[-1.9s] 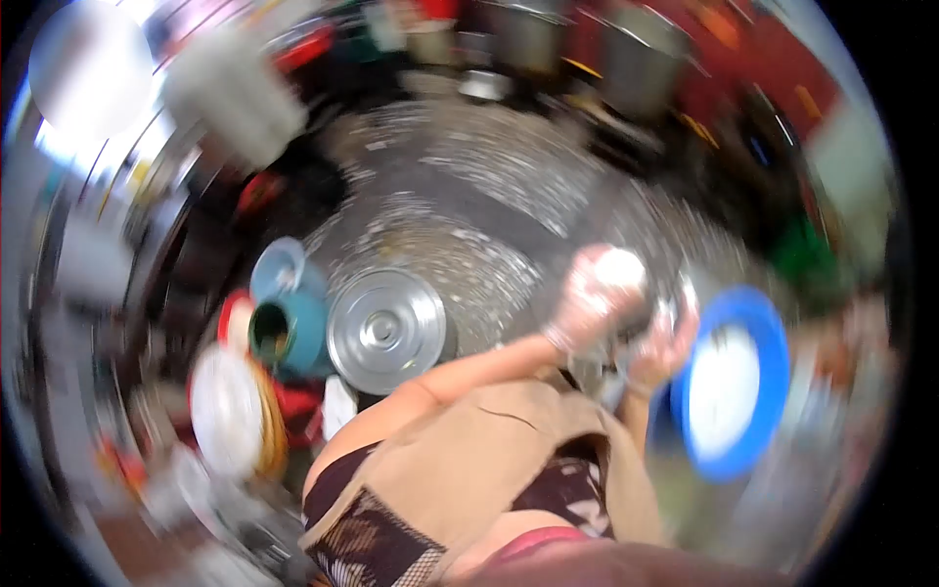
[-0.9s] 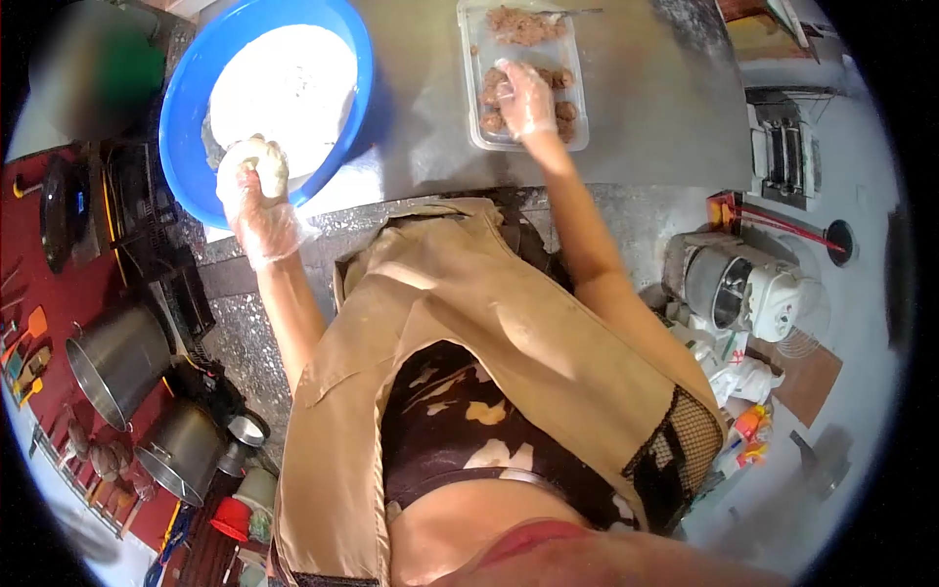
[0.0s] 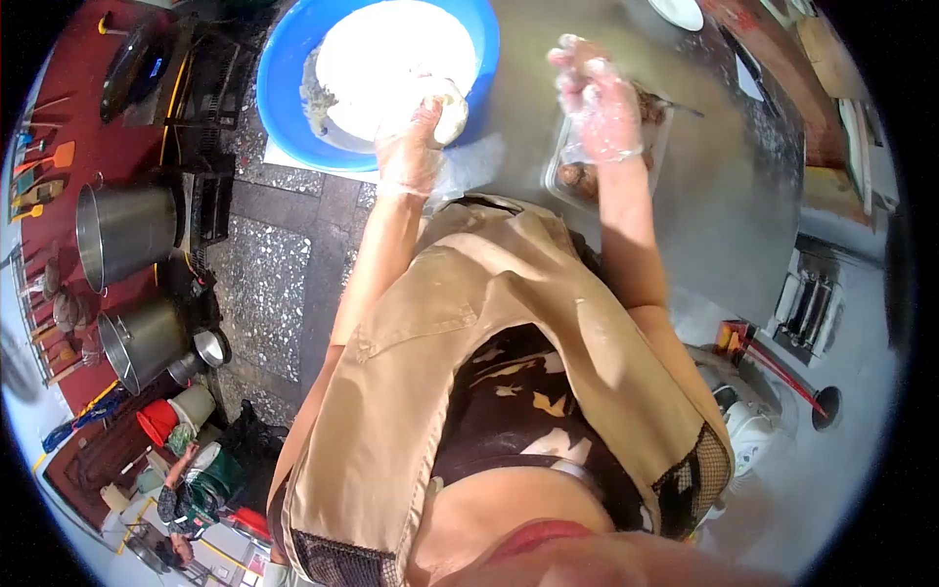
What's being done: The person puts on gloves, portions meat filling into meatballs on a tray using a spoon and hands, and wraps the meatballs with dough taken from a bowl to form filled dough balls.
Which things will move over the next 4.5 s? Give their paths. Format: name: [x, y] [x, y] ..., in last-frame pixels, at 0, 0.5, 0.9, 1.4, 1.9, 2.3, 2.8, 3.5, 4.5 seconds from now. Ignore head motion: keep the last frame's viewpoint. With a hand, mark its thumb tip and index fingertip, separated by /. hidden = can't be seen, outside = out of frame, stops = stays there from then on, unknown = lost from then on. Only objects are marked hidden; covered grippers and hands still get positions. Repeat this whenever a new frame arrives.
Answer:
white dough piece: [442, 110] [394, 116] [398, 110] [338, 206] [263, 303] [259, 343] [285, 382] [290, 374] [273, 352]
brown meatball: [571, 59] [419, 111] [418, 105] [344, 190] [284, 279] [251, 339] hidden hidden hidden
left hand: [432, 99]/[424, 77] [330, 119]/[392, 83] [444, 121]/[386, 85] [303, 221]/[309, 173] [319, 334]/[202, 342] [267, 351]/[205, 378] [288, 368]/[221, 411] [316, 361]/[228, 396] [275, 360]/[205, 398]
right hand: [590, 67]/[574, 45] [416, 131]/[424, 81] [435, 101]/[410, 87] [348, 147]/[331, 146] [247, 293]/[256, 305] [249, 334]/[253, 327] [240, 377]/[255, 380] [255, 365]/[271, 375] [245, 354]/[250, 365]

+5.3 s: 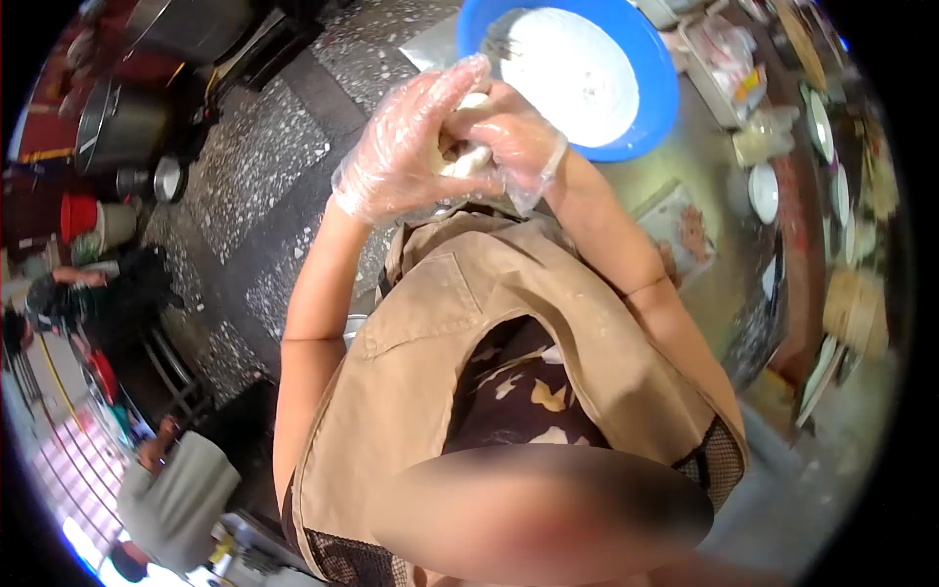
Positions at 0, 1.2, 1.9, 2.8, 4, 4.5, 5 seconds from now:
white dough piece: [468, 139] [555, 133] [589, 133] [614, 130] [675, 136] [562, 39] outside
left hand: [486, 191]/[479, 62] [570, 169]/[607, 84] [616, 165]/[619, 89] [664, 149]/[680, 88] [609, 122]/[602, 46] [580, 44]/outside outside
right hand: [450, 127]/[423, 116] [558, 131]/[532, 100] [656, 99]/[584, 68] [661, 109]/[622, 78] [708, 126]/[685, 81] [593, 25]/outside outside

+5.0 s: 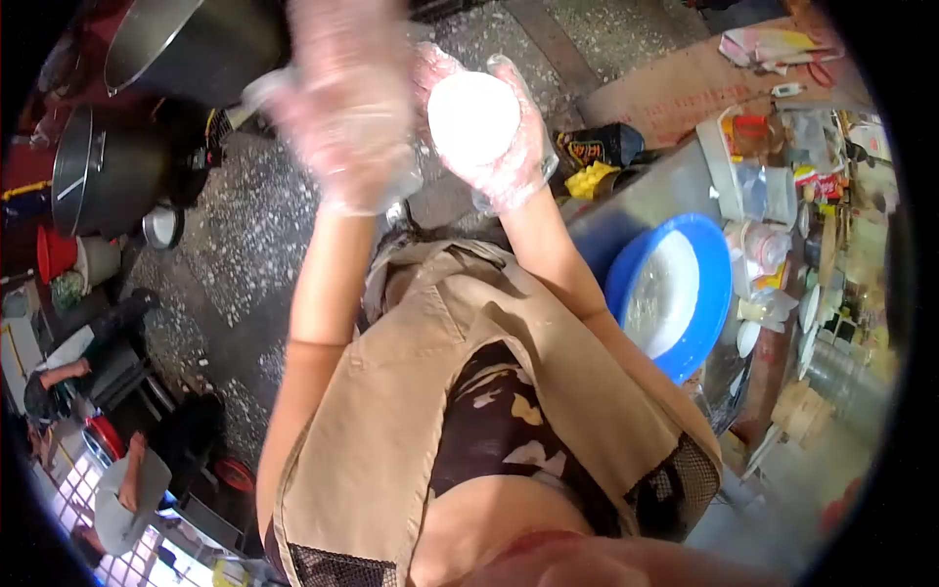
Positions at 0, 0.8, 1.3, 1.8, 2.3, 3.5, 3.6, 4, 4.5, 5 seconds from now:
white dough piece: [472, 117] outside outside outside hidden hidden hidden hidden hidden hidden
white dough piece: hidden hidden hidden hidden hidden [633, 319] [655, 349] [673, 329] [674, 346] [695, 386]
left hand: [314, 119]/[338, 22] outside outside outside [501, 83]/[510, 74] [644, 304]/[653, 289] [664, 336]/[671, 313] [684, 313]/[682, 305] [681, 341]/[684, 320] [703, 405]/[718, 381]
right hand: [510, 65]/[444, 53] outside outside outside [615, 150]/[630, 143] [634, 316]/[632, 301] [666, 331]/[661, 314] [683, 342]/[675, 328] [681, 350]/[681, 324] [706, 358]/[703, 355]

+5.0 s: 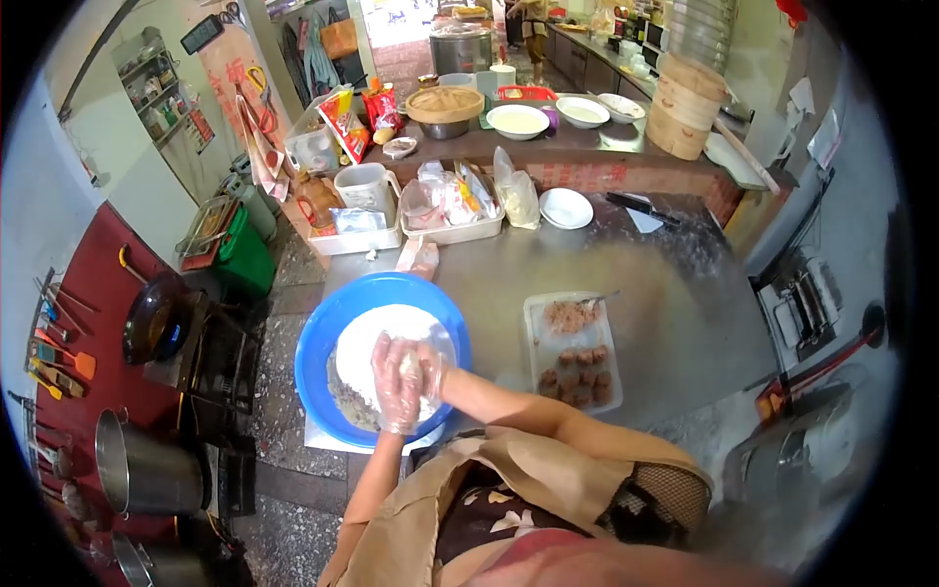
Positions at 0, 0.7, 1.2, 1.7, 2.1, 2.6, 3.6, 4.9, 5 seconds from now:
white dough piece: [408, 365] [419, 355] [424, 359] [422, 353] [420, 341] [423, 365] [409, 324] [395, 353] [400, 355]
brown meatball: [568, 357] [568, 357] [568, 357] [568, 357] [568, 357] [568, 357] [568, 357] [561, 338] [560, 336]
left hand: [405, 369]/[398, 338] [419, 361]/[422, 335] [422, 361]/[423, 329] [444, 359]/[432, 321] [420, 337]/[418, 329] [432, 369]/[435, 337] [398, 329]/[382, 291] [389, 346]/[384, 334] [404, 350]/[390, 332]
right hand: [399, 340]/[383, 347] [404, 336]/[381, 334] [409, 329]/[384, 335] [430, 317]/[401, 319] [434, 306]/[398, 315] [414, 322]/[386, 321] [413, 302]/[395, 302] [563, 359]/[556, 355] [552, 342]/[549, 331]

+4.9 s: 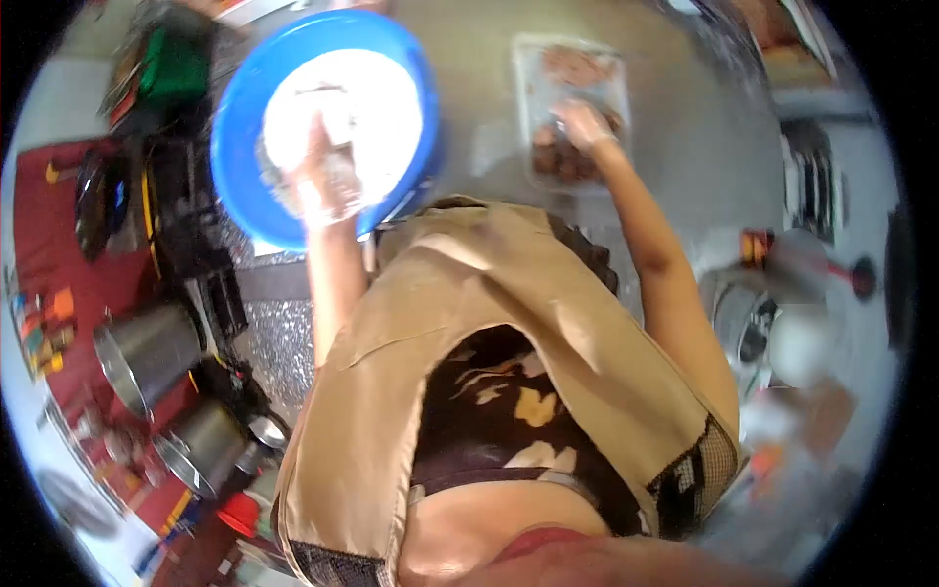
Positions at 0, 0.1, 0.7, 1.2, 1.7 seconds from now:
white dough piece: [323, 120] [331, 121] [314, 125] [378, 111] [373, 153]
brown meatball: [562, 93] [561, 90] [335, 125] [367, 115] [372, 166]
left hand: [309, 114]/[303, 98] [333, 114]/[312, 92] [292, 152]/[307, 95] [396, 164]/[284, 103] [424, 173]/[297, 98]
right hand: [565, 119]/[554, 112] [554, 96]/[550, 81] [343, 131]/[353, 100] [376, 109]/[362, 79] [371, 149]/[347, 121]

